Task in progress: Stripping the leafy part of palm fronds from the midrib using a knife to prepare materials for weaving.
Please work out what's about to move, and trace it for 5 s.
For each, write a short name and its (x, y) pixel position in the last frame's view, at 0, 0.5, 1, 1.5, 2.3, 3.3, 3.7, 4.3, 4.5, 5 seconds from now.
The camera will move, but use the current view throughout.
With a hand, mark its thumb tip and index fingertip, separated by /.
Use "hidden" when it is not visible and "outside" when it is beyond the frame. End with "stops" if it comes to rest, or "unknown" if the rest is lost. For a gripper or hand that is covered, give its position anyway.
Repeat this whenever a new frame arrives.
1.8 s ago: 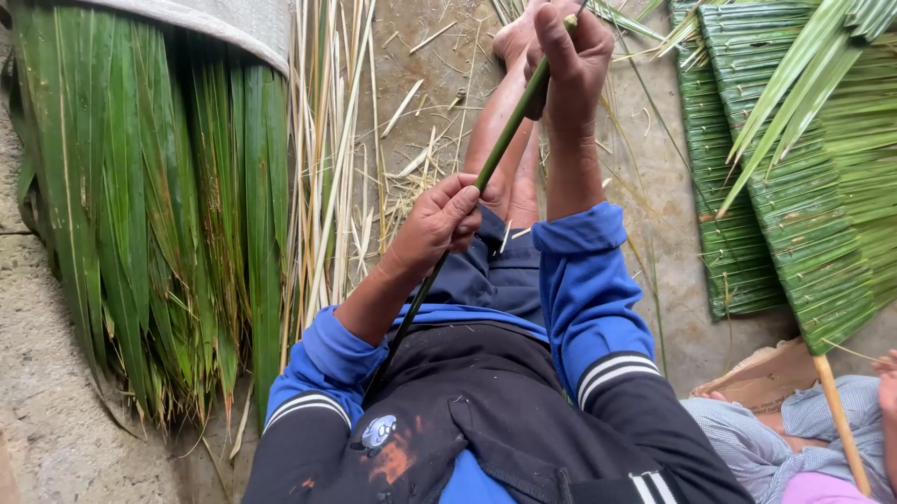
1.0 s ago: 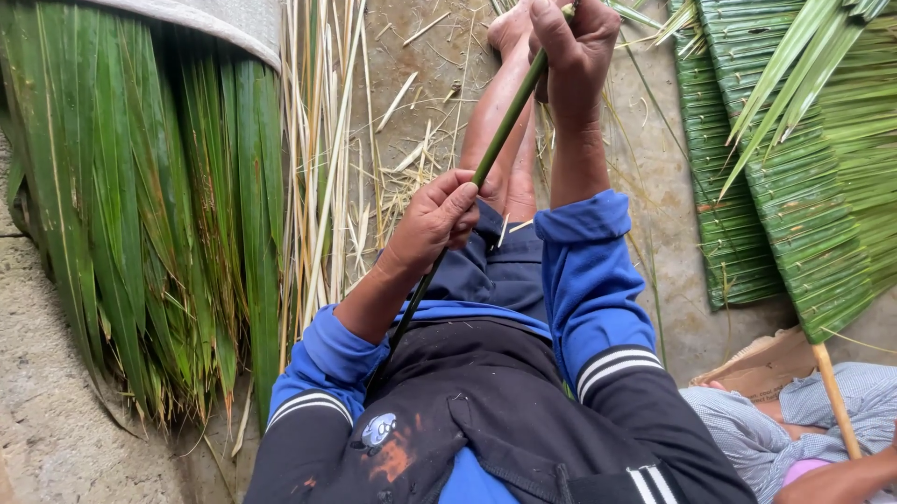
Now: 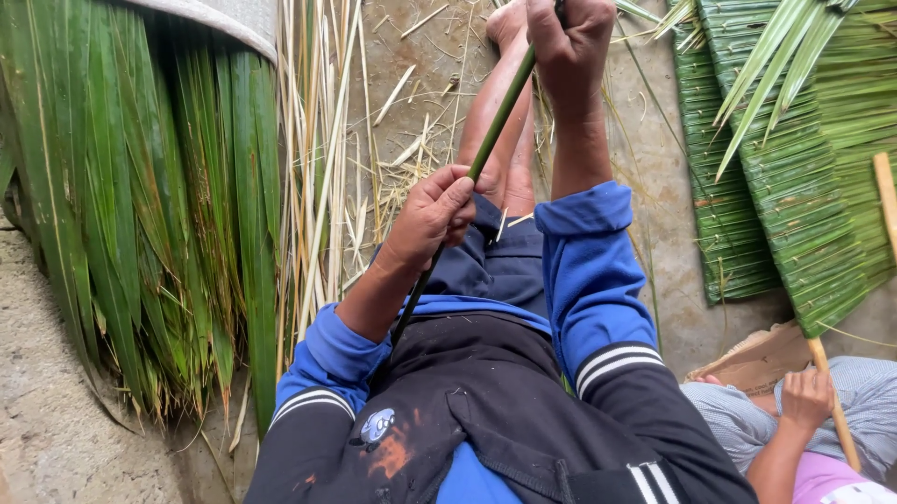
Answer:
long green stalk: (474, 174) (473, 171) (478, 173) (476, 172) (472, 171) (467, 168) (460, 172) (449, 185) stops
small dark knife: (556, 20) (531, 74) (537, 73) (528, 81) (515, 96) (498, 117) (500, 109) (502, 79) stops
left hand: (468, 182)/(483, 186) (467, 178)/(482, 184) (469, 178)/(483, 187) (468, 177)/(481, 186) (466, 176)/(481, 183) (461, 171)/(475, 180) (450, 181)/(470, 186) (435, 208)/(438, 233) stops
right hand: outside/(544, 35) (538, 41)/(523, 59) (573, 24)/(536, 66) (571, 30)/(527, 75) (563, 52)/(512, 102) (534, 77)/(493, 122) (531, 74)/(495, 122) (516, 71)/(500, 109) (521, 71)/(502, 121) (520, 66)/(498, 114)

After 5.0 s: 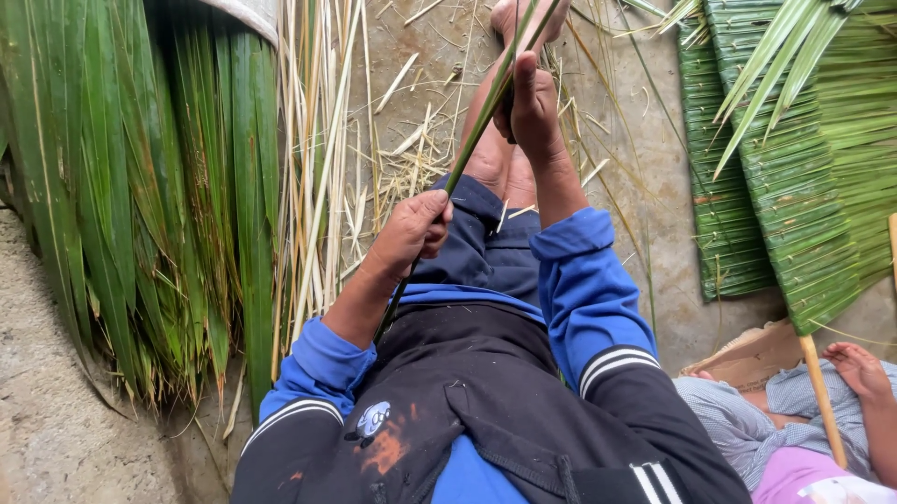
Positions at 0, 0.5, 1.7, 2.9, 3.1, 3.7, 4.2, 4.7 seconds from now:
small dark knife: (510, 76) (507, 83) (487, 114) (496, 70) (489, 80) (493, 110) (475, 116) (469, 139)
left hand: (441, 195)/(444, 221) (443, 191)/(446, 219) (439, 186)/(442, 214) (425, 203)/(433, 228) (429, 192)/(432, 219) (436, 188)/(439, 215) (436, 176)/(444, 207) (433, 177)/(438, 208)
right hand: (532, 59)/(506, 107) (473, 117)/(495, 117) (496, 102)/(488, 145) (498, 84)/(497, 120) (489, 94)/(482, 126) (517, 81)/(487, 126) (458, 137)/(475, 144) (483, 116)/(466, 154)

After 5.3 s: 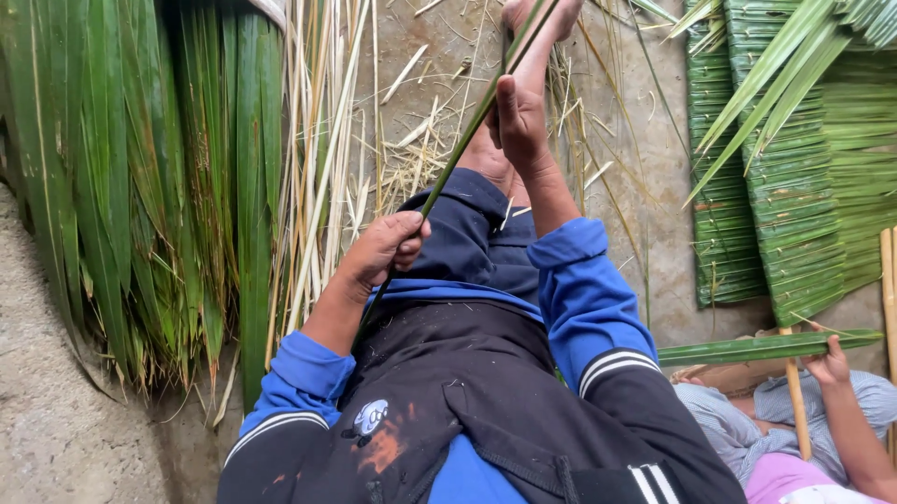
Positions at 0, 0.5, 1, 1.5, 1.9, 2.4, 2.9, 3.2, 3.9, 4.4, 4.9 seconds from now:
small dark knife: (503, 74) (507, 85) (504, 106) (491, 112) (489, 124) (487, 112) (477, 114) (473, 120) (506, 79) (506, 77) (506, 105)
left hand: (416, 215)/(425, 233) (434, 207)/(438, 228) (433, 204)/(438, 226) (436, 195)/(441, 218) (437, 188)/(442, 212) (435, 188)/(440, 212) (438, 178)/(446, 204) (436, 178)/(444, 201) (428, 207)/(437, 235) (434, 198)/(429, 231) (438, 195)/(431, 228)
right hand: (508, 81)/(496, 120) (521, 88)/(503, 131) (523, 83)/(494, 124) (460, 138)/(490, 139) (508, 100)/(482, 155) (496, 108)/(481, 159) (476, 125)/(481, 160) (486, 117)/(475, 173) (504, 92)/(502, 129) (504, 89)/(502, 121) (522, 80)/(501, 128)

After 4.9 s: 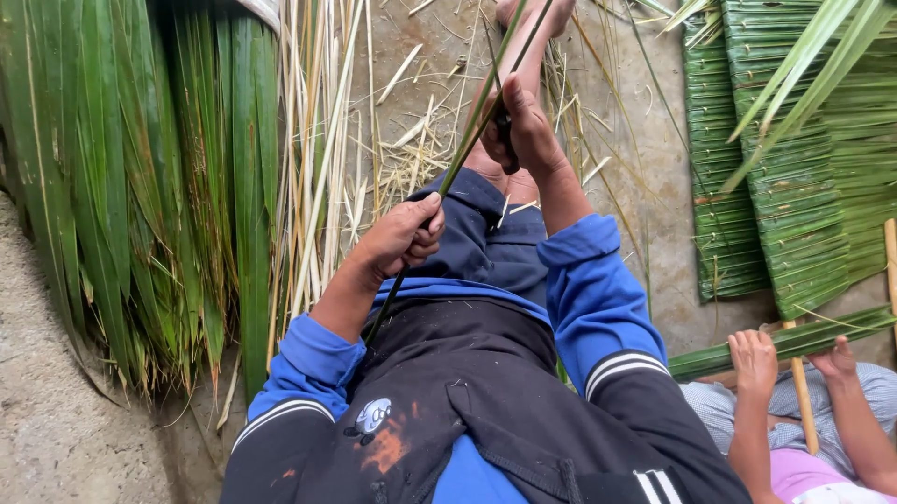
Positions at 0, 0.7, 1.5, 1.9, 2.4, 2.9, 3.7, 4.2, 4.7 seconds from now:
small dark knife: (500, 104) (487, 110) (480, 122) (477, 110) (489, 81) (498, 105) (479, 125) (508, 89) (499, 96)
left hand: (435, 196)/(428, 228) (435, 184)/(434, 221) (432, 181)/(431, 219) (435, 177)/(437, 208) (426, 200)/(419, 229) (439, 190)/(432, 222) (436, 178)/(436, 212) (429, 203)/(438, 227) (429, 200)/(425, 228)
right hand: (516, 78)/(496, 127) (464, 135)/(488, 140) (500, 101)/(483, 162) (473, 123)/(479, 150) (488, 93)/(497, 119) (519, 83)/(494, 136) (495, 112)/(484, 172) (524, 75)/(508, 131) (475, 120)/(495, 118)

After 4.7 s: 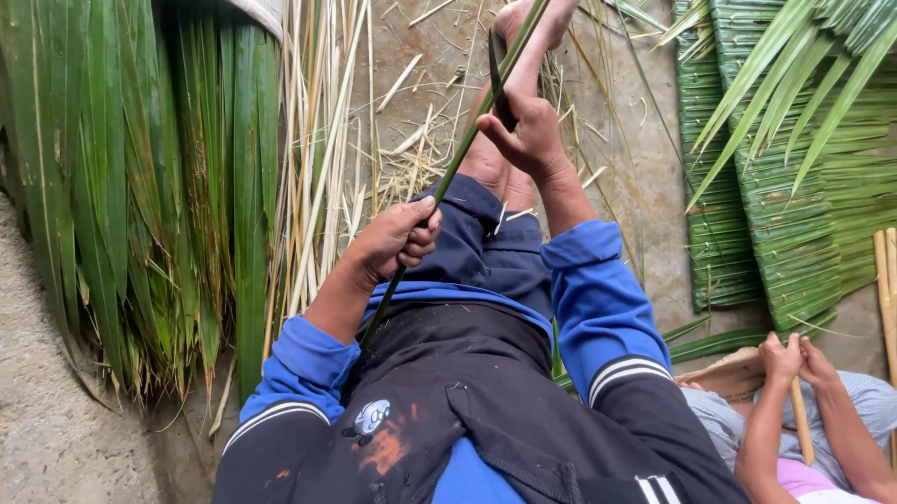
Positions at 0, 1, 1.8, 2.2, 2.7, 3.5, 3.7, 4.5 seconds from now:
small dark knife: (500, 95) (503, 112) (491, 119) (494, 114) (486, 120) (486, 117) (490, 115) (488, 139)
left hand: (430, 199)/(426, 226) (436, 194)/(436, 224) (437, 194)/(437, 224) (438, 194)/(438, 222) (438, 191)/(438, 221) (440, 182)/(441, 213) (442, 179)/(443, 210) (448, 177)/(449, 208)
right hand: (476, 119)/(497, 118) (523, 88)/(505, 151) (504, 104)/(498, 173) (470, 141)/(495, 143) (464, 147)/(494, 145) (461, 154)/(496, 148) (456, 155)/(494, 137) (494, 121)/(492, 180)

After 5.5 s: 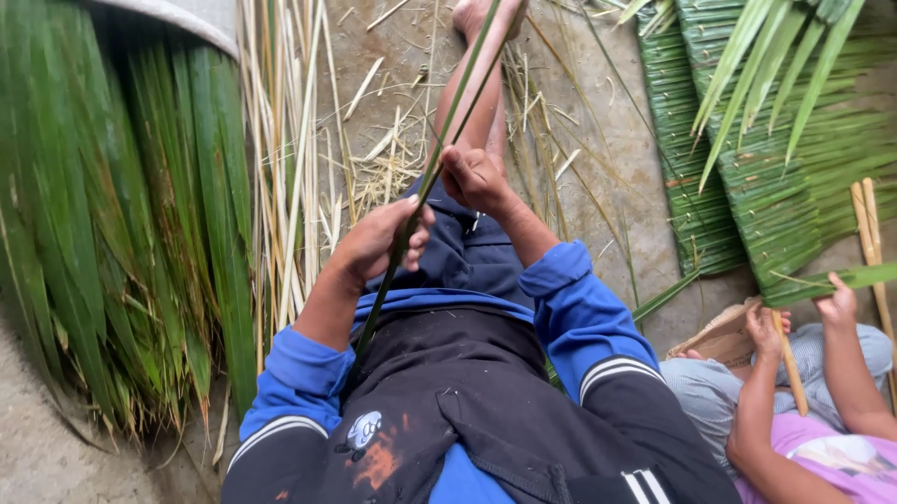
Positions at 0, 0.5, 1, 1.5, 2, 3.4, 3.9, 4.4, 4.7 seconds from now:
long green stalk: (429, 172) (441, 184) stops
small dark knife: (446, 157) (481, 83) (473, 79) (472, 92) (472, 90) (475, 109) (468, 121) (466, 136) (465, 123)
left hand: (416, 195)/(428, 219) (416, 227)/(413, 253) (412, 221)/(408, 250) (413, 220)/(409, 249) (413, 219)/(409, 248) (418, 215)/(419, 247) stops
right hand: (449, 143)/(459, 202) (478, 103)/(479, 117) (478, 94)/(483, 126) (481, 94)/(486, 140) (467, 111)/(485, 130) (448, 147)/(482, 133) (452, 145)/(477, 149) (469, 119)/(476, 176) (439, 160)/(473, 140)

